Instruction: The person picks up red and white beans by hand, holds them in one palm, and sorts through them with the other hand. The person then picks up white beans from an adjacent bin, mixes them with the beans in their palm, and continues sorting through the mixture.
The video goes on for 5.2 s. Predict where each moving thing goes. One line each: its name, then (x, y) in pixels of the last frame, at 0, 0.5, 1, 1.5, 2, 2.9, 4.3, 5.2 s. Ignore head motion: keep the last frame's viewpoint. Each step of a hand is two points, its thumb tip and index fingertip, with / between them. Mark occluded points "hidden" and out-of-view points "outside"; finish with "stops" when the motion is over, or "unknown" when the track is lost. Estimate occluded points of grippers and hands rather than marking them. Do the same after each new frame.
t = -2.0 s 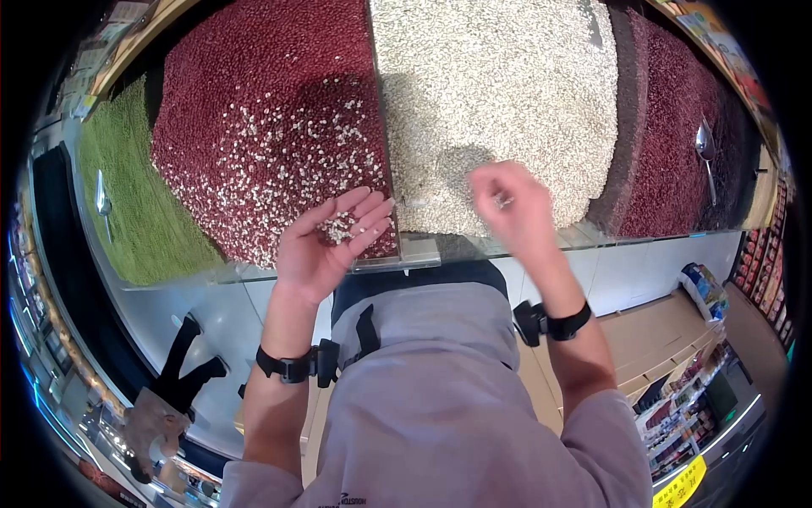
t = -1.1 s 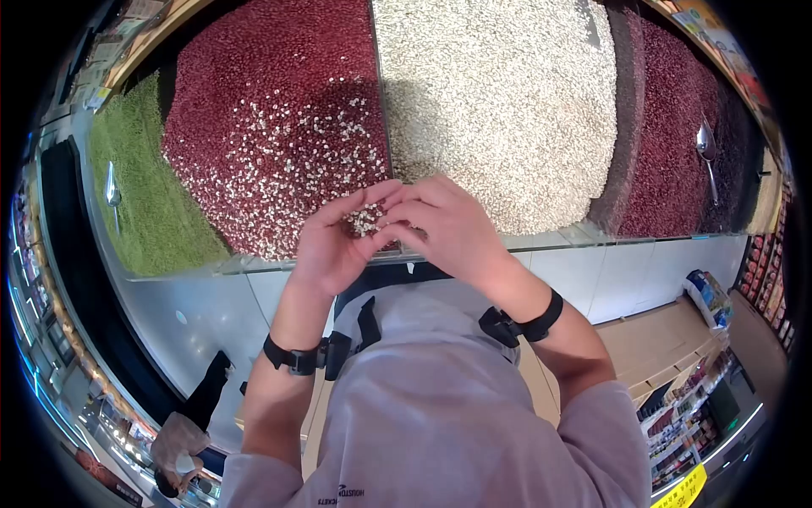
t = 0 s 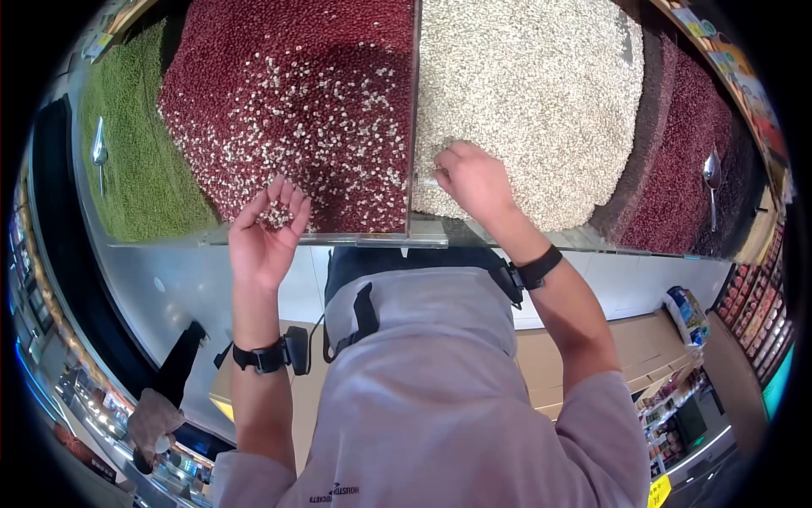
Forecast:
handful of red and white beans: (275, 215) (267, 220) (258, 218) (282, 215) (296, 216) (263, 206) (257, 215) (251, 176)
left hand: (260, 193)/(281, 177) (250, 201)/(267, 183) (237, 201)/(253, 182) (255, 184)/(305, 163) (271, 168)/(297, 174) (239, 163)/(249, 175) (218, 166)/(288, 164) (240, 151)/(273, 137)
right hand: (440, 167)/(443, 162) (442, 165)/(444, 165) (338, 151)/(316, 111) (358, 215)/(353, 204) (303, 207)/(286, 198) (265, 186)/(251, 186) (262, 229)/(253, 211) (256, 180)/(250, 168)

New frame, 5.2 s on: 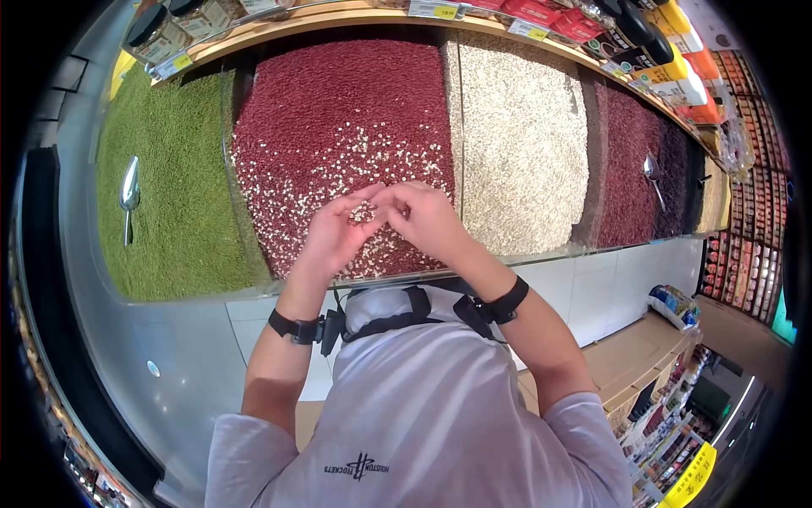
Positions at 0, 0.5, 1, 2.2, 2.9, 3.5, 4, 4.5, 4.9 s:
handful of red and white beans: (362, 213) (372, 210) (376, 224) (456, 205) (520, 197) (512, 199) (504, 198) stops
left hand: (358, 191)/(378, 186) (357, 201)/(374, 186) (344, 200)/(375, 192) (438, 181)/(463, 182) (513, 173)/(528, 181) (511, 171)/(526, 182) (502, 170)/(522, 180) (497, 168)/(515, 181) (497, 168)/(515, 184)
right hand: (390, 208)/(383, 200) (454, 195)/(445, 190) (405, 213)/(398, 204) (471, 208)/(471, 193) (534, 199)/(536, 189) (527, 198)/(535, 181) (518, 196)/(520, 180) (521, 196)/(515, 185) (519, 195)/(512, 185)

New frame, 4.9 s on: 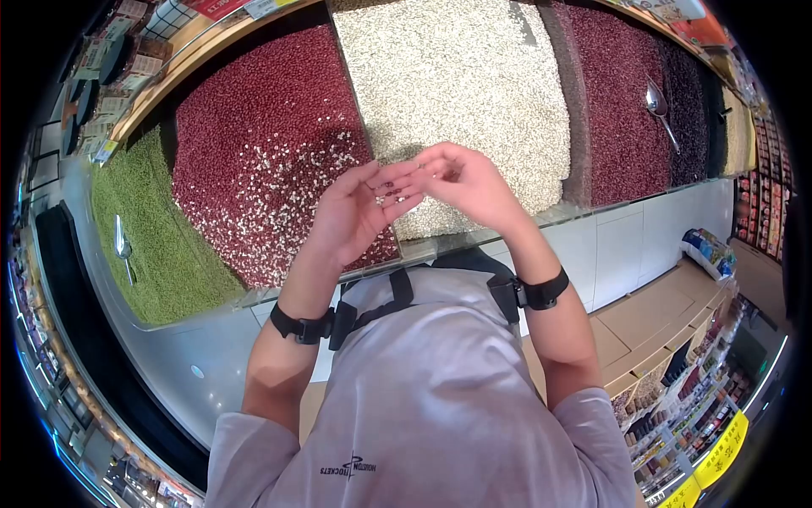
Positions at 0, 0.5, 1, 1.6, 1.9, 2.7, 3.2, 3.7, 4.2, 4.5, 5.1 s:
handful of red and white beans: (390, 192) (385, 198) (366, 200) (352, 191) (377, 188) (416, 170) (415, 171) (424, 188) (410, 185) (375, 199) (359, 213)
left hand: (374, 157)/(414, 164) (363, 160)/(408, 168) (340, 166)/(390, 165) (324, 161)/(373, 148) (356, 156)/(399, 150) (401, 133)/(438, 133) (402, 136)/(438, 135) (413, 153)/(447, 156) (400, 152)/(435, 155) (363, 167)/(397, 164) (343, 187)/(378, 180)
right hand: (423, 178)/(417, 165) (414, 174)/(411, 163) (382, 183)/(395, 163) (378, 198)/(379, 186) (399, 190)/(399, 180) (446, 185)/(435, 164) (444, 189)/(438, 174) (451, 198)/(445, 190) (471, 167)/(471, 156) (464, 181)/(465, 172) (446, 190)/(446, 189)

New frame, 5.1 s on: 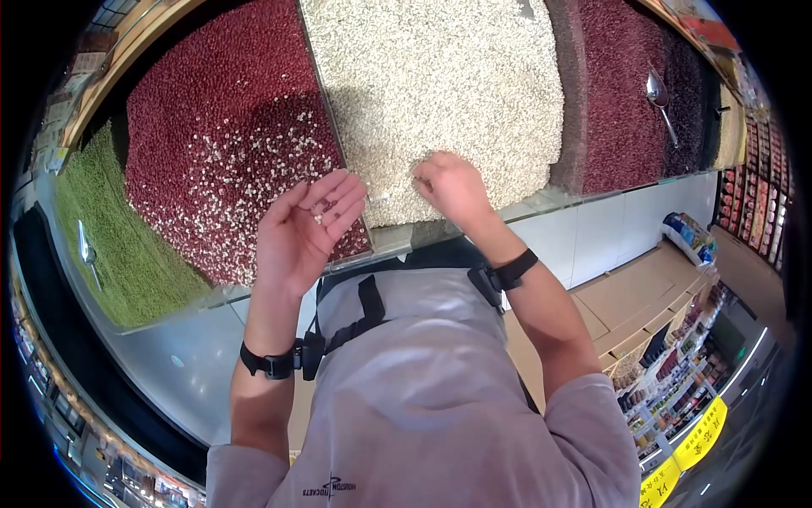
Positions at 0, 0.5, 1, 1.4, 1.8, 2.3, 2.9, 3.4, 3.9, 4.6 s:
handful of red and white beans: (321, 212) (313, 209) (272, 234) (242, 264) (270, 262) (331, 224) (412, 194) (422, 176) (409, 178) hidden
left hand: (301, 182)/(344, 171) (292, 176)/(337, 165) (245, 203)/(288, 183) (203, 231)/(256, 209) (221, 208)/(300, 198) (287, 176)/(377, 165) (366, 139)/(447, 144) (375, 122)/(449, 128) (358, 131)/(435, 121) (347, 148)/(411, 129)
right hand: (423, 176)/(423, 174) (416, 179)/(419, 178) (432, 152)/(431, 142) (324, 227)/(315, 214) (289, 272)/(279, 258) (351, 224)/(358, 209) (432, 202)/(441, 190) (485, 175)/(492, 163) (422, 185)/(432, 173) (402, 173)/(414, 176)

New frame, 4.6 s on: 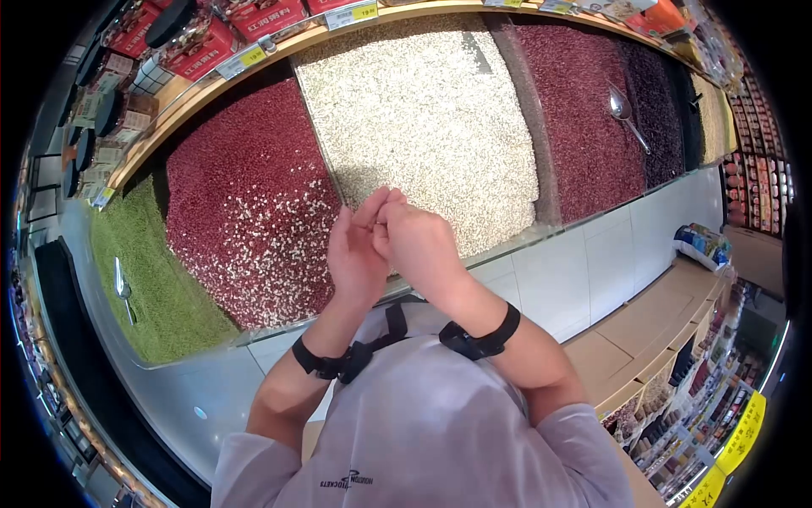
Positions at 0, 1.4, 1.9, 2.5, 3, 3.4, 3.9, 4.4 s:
left hand: (341, 203)/(388, 186) (351, 188)/(400, 180) (346, 199)/(394, 189) (346, 198)/(394, 190) (333, 198)/(387, 189) (339, 196)/(394, 190) (334, 191)/(392, 180) (324, 190)/(387, 177)
right hand: (383, 219)/(393, 221) (401, 217)/(403, 209) (395, 219)/(401, 215) (396, 224)/(403, 218) (437, 192)/(438, 188) (426, 203)/(430, 198) (373, 219)/(381, 216) (380, 229)/(379, 219)

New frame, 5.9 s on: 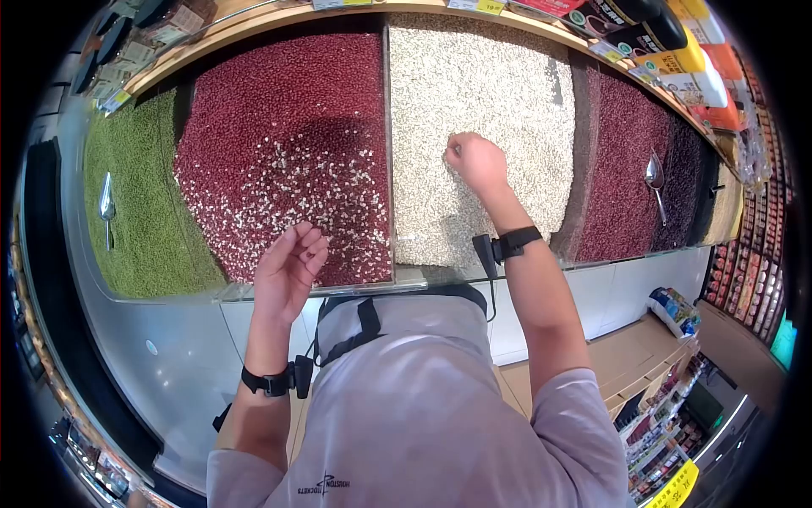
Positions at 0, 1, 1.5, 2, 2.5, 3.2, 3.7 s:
left hand: (286, 228)/(307, 223) (282, 241)/(304, 237) (255, 248)/(280, 236) (173, 264)/(211, 241) (186, 242)/(194, 224) (224, 307)/(226, 300) (234, 291)/(243, 279)
right hand: (452, 149)/(454, 149) (552, 201)/(540, 204) (481, 214)/(481, 214) (289, 253)/(274, 227) (370, 272)/(367, 257) (360, 312)/(355, 303) (264, 283)/(263, 278)

